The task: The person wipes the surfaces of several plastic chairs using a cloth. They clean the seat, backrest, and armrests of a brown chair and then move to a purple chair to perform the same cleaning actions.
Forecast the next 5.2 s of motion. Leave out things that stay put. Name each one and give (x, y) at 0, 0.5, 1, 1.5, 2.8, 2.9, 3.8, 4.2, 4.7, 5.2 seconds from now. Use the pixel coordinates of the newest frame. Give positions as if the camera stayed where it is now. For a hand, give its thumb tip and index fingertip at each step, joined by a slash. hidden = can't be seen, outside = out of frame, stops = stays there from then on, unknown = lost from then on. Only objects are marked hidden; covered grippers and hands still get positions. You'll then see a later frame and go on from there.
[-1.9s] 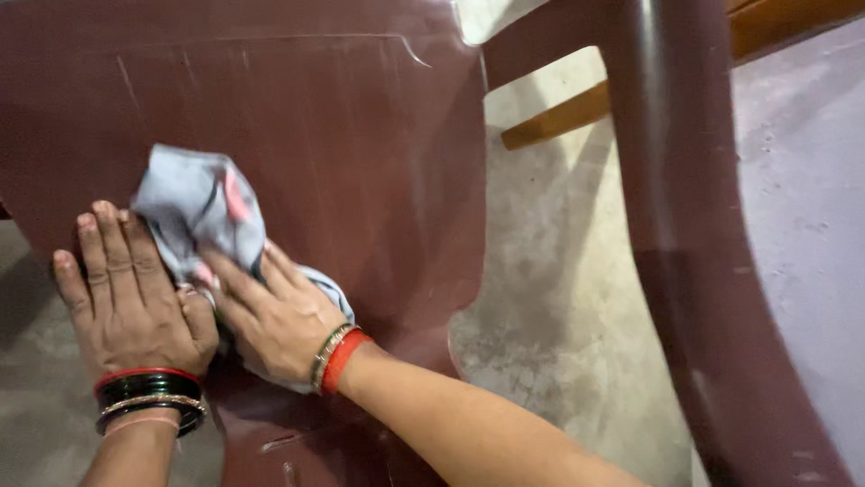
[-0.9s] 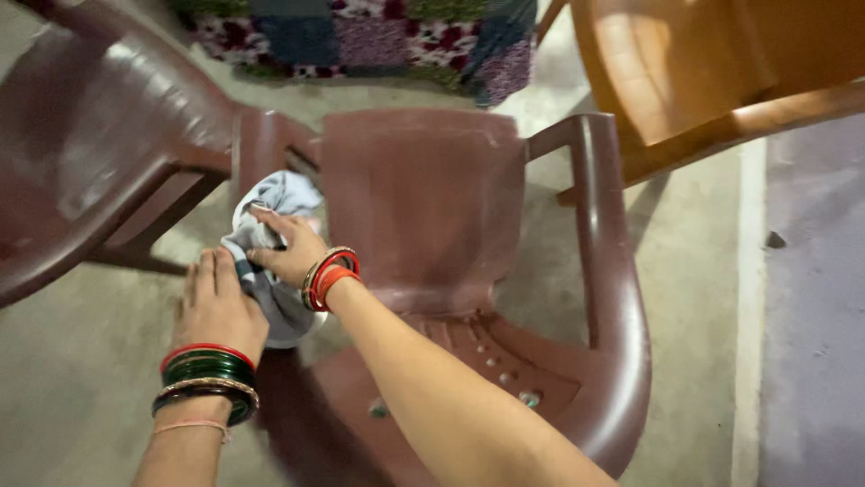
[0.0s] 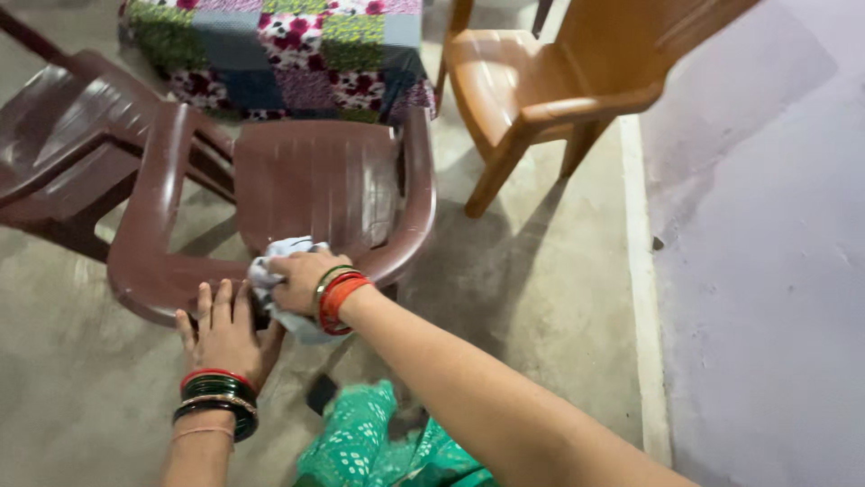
light grey cloth with pink patch: (291, 281) (352, 265) (356, 273) (381, 264) (427, 169) (427, 172) (297, 269) (330, 268) (369, 265) (384, 264)
left hand: (280, 320)/(237, 280) (327, 336)/(278, 275) (303, 304)/(282, 277) (318, 283)/(302, 281) (438, 257)/(407, 235) (438, 258)/(405, 237) (276, 339)/(250, 277) (291, 325)/(243, 266) (300, 327)/(250, 270) (304, 330)/(255, 277)
right hand: (279, 293)/(274, 267) (344, 286)/(338, 255) (344, 282)/(343, 250) (384, 276)/(377, 245) (427, 188)/(415, 168) (434, 208)/(418, 173) (264, 300)/(270, 270) (302, 288)/(318, 253) (352, 300)/(358, 260) (371, 290)/(368, 254)

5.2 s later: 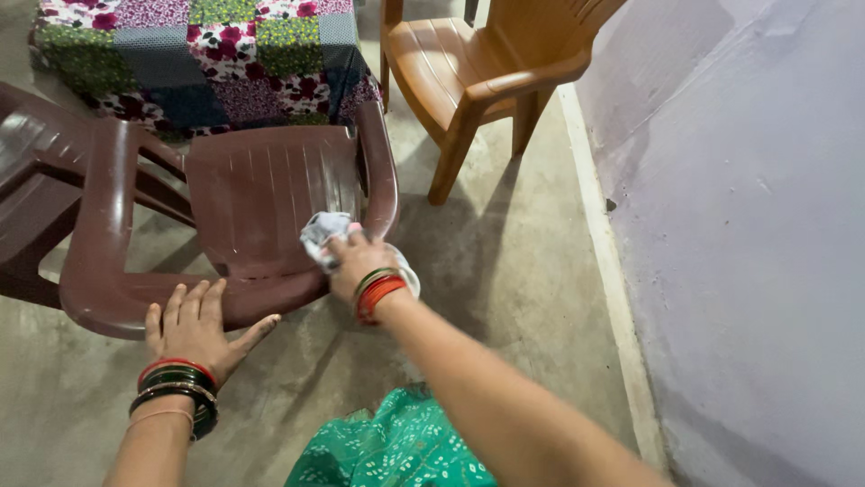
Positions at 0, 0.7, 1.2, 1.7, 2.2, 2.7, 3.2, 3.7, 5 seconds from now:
light grey cloth with pink patch: (345, 248) (319, 257) (356, 223) (372, 221) (372, 152) (372, 201) (278, 253) (208, 274) (119, 252)
left hand: (274, 324)/(216, 281) (276, 286)/(242, 285) (333, 243)/(320, 265) (353, 237)/(340, 255) (395, 232)/(359, 237) (381, 249)/(350, 238) (268, 307)/(230, 268) (215, 334)/(141, 279) (116, 295)/(105, 255)
right hand: (336, 273)/(327, 241) (321, 300)/(305, 259) (367, 262)/(345, 235) (377, 245)/(358, 230) (373, 169)/(353, 156) (383, 246)/(365, 210) (259, 275)/(261, 249) (204, 310)/(173, 285) (87, 295)/(87, 272)

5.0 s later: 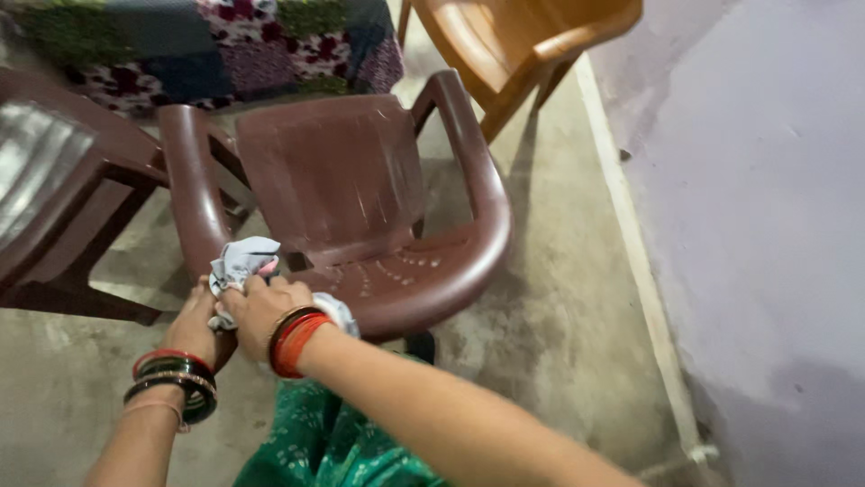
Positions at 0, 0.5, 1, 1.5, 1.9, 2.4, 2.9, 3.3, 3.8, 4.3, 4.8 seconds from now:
light grey cloth with pink patch: (259, 277) (264, 278) (265, 283) (292, 291) (225, 308) (383, 330) (402, 289) (403, 286) (412, 287) (408, 280) (420, 266)
left hand: (230, 316)/(208, 275) (224, 318)/(218, 280) (209, 284)/(211, 273) (245, 308)/(209, 301) (176, 317)/(144, 302) (288, 325)/(249, 311) (307, 303)/(286, 320) (316, 300)/(307, 317) (322, 292)/(319, 310) (366, 284)/(351, 305) (389, 273)/(376, 300)
right hand: (243, 327)/(232, 302) (243, 318)/(234, 294) (244, 332)/(236, 300) (300, 359)/(269, 312) (222, 390)/(197, 341) (359, 328)/(362, 304) (389, 293)/(380, 273) (416, 296)/(385, 270) (414, 291)/(390, 265) (431, 297)/(403, 264) (441, 299)/(415, 261)

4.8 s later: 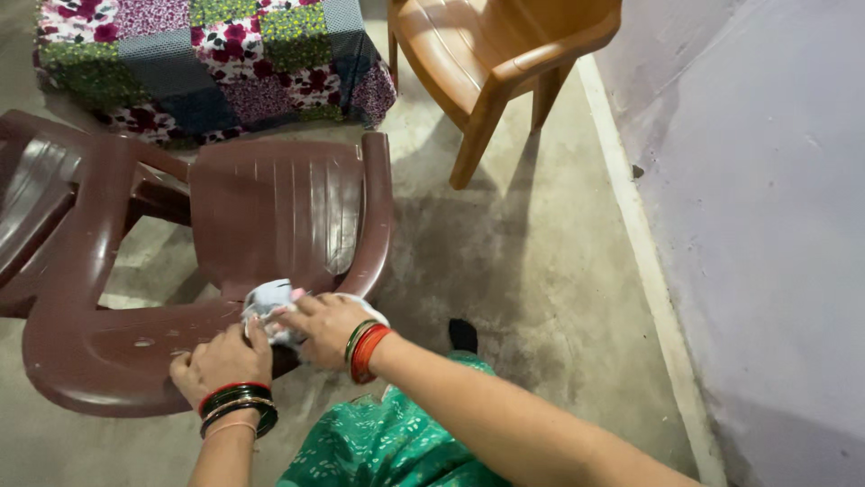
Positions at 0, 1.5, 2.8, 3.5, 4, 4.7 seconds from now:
light grey cloth with pink patch: (284, 314) (350, 195) (228, 192) (47, 290) (43, 277) (66, 225)
left hand: (251, 320)/(244, 345) (333, 256)/(299, 221) (237, 229)/(189, 206) (123, 310)/(39, 310) (124, 303)/(47, 292) (103, 308)/(55, 269)
right hand: (302, 349)/(280, 309) (335, 221)/(323, 210) (248, 202)/(213, 183) (123, 321)/(42, 301) (122, 295)/(55, 277) (104, 246)/(55, 233)

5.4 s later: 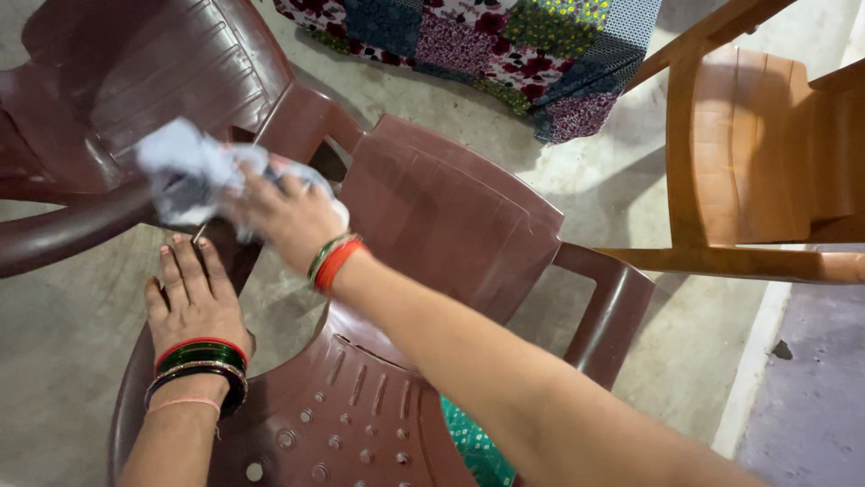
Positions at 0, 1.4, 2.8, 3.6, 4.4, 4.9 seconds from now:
light grey cloth with pink patch: (223, 180) (318, 131) (157, 294) (405, 460) (255, 461) outside
left hand: (230, 313)/(197, 240) (298, 175)/(261, 70) (228, 399)/(178, 336) outside outside outside
right hand: (274, 228)/(229, 192) (320, 127)/(316, 94) (229, 348)/(172, 320) (377, 480)/(338, 423) outside/(226, 463) outside/(319, 454)

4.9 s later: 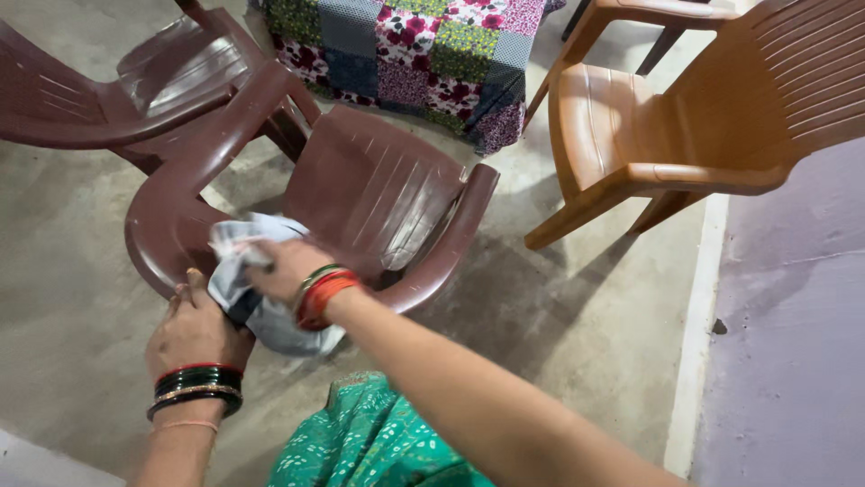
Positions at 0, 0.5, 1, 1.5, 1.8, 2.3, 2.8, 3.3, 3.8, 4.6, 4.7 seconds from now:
light grey cloth with pink patch: (268, 281) (309, 311) (342, 315) (357, 305) (319, 296) (340, 304) (347, 291) (325, 276) (310, 293) (400, 284) (372, 284)
left hand: (240, 319)/(193, 272) (235, 287)/(202, 273) (241, 300)/(213, 282) (277, 310)/(242, 278) (288, 298)/(265, 272) (297, 299)/(280, 282) (291, 292)/(276, 296) (287, 284)/(282, 273) (287, 288)/(278, 263) (319, 293)/(301, 279) (326, 286)/(309, 282)
right hand: (253, 275)/(255, 249) (279, 288)/(295, 262) (311, 307)/(314, 285) (349, 302)/(340, 280) (304, 317)/(291, 287) (326, 324)/(318, 288) (312, 315)/(321, 292) (305, 314)/(297, 290) (304, 302)/(291, 282) (375, 300)/(365, 272) (354, 311)/(342, 281)

